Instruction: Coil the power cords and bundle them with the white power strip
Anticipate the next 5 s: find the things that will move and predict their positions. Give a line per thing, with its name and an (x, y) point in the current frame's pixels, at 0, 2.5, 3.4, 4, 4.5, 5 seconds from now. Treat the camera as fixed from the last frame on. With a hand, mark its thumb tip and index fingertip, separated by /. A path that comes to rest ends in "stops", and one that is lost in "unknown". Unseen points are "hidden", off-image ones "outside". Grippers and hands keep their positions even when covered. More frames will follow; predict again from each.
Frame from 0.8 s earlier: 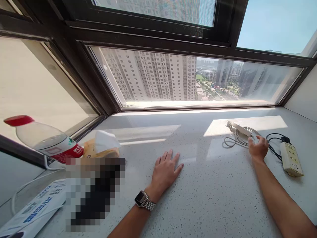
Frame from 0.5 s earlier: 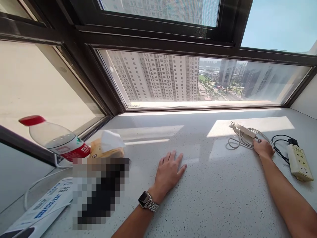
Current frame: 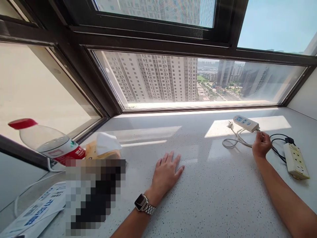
white power strip with grey cord: (246, 124) (252, 133) (252, 133) (252, 133) (244, 129) (210, 134)
cream power strip with black cord: (296, 161) (290, 153) (289, 162) (287, 166) (281, 170) (276, 174)
left hand: (182, 165)/(179, 155) (182, 166)/(180, 155) (185, 164)/(183, 152) (172, 132)/(176, 141) (192, 135)/(191, 142) (188, 137)/(184, 139)
right hand: (259, 131)/(256, 134) (275, 129)/(277, 126) (259, 89)/(274, 78) (218, 119)/(221, 117) (219, 119)/(220, 119) (186, 143)/(187, 145)

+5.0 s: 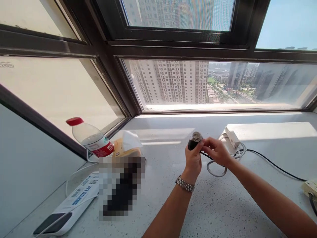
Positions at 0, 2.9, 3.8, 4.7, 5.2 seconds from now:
white power strip with grey cord: (232, 139) (266, 120) (264, 127) (251, 129) (248, 127)
cream power strip with black cord: (311, 190) outside outside outside outside
left hand: (204, 139)/(199, 141) (141, 110)/(133, 118) (175, 125)/(174, 123) (144, 113)/(163, 115) unknown

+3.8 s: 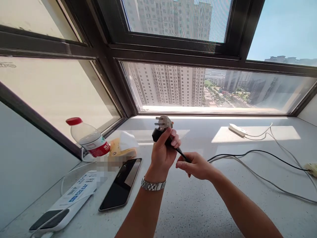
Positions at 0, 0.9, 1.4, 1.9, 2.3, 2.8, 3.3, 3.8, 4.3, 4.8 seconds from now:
cream power strip with black cord: (312, 170) (300, 167) (303, 168) (294, 165) (283, 165) (279, 163) (273, 164) (263, 163) (263, 165) (242, 163)
left hand: (172, 128)/(170, 125) (144, 116)/(161, 118) unknown
right hand: (175, 163)/(178, 167) (184, 149)/(189, 160) (208, 159)/(212, 159) (211, 160)/(229, 170) (227, 165)/(227, 176) (245, 173)/(229, 185) (228, 176)/(215, 135) (209, 141)/(208, 147) (202, 144)/(206, 153) (195, 173)/(203, 175)

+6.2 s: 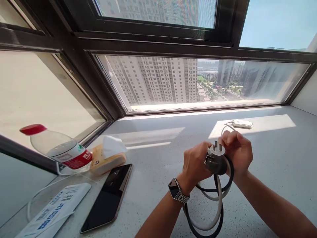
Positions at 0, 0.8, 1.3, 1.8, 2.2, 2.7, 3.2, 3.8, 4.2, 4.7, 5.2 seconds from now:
white power strip with grey cord: (242, 124) (245, 123) (245, 122) (238, 126) (206, 149) (223, 136) (213, 143) (212, 141) (201, 115) (199, 132) (195, 145)
cream power strip with black cord: (221, 149) (213, 168) (192, 162) (184, 157) (181, 153) (176, 157) (171, 160) (170, 160) (185, 160) (187, 159) (189, 157)
left hand: (214, 157)/(212, 152) (216, 155)/(217, 158) (186, 134)/(184, 138) (187, 133)/(181, 139) (163, 123)/(162, 133) unknown
right hand: (236, 134)/(231, 146) (237, 125)/(223, 128) (222, 129)/(222, 127) (225, 126)/(224, 131) (209, 137)/(209, 144) (218, 142)/(213, 154) (196, 157)/(202, 164) (211, 147)/(210, 136) (197, 123)/(202, 112) (198, 139)/(203, 129) (196, 152)/(195, 140)

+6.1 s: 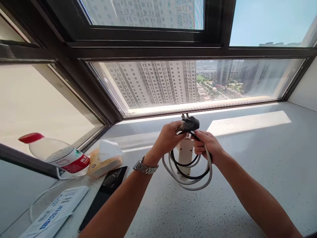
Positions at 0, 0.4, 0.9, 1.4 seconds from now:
white power strip with grey cord: (191, 129) (202, 131) hidden hidden
cream power strip with black cord: (186, 157) (191, 151) (195, 159) (187, 158)
left hand: (186, 133)/(187, 133) (176, 130)/(168, 135) (193, 146)/(187, 152) (185, 139)/(195, 142)
right hand: (192, 130)/(192, 139) (199, 124)/(200, 134) (192, 138)/(200, 143) (187, 143)/(187, 148)

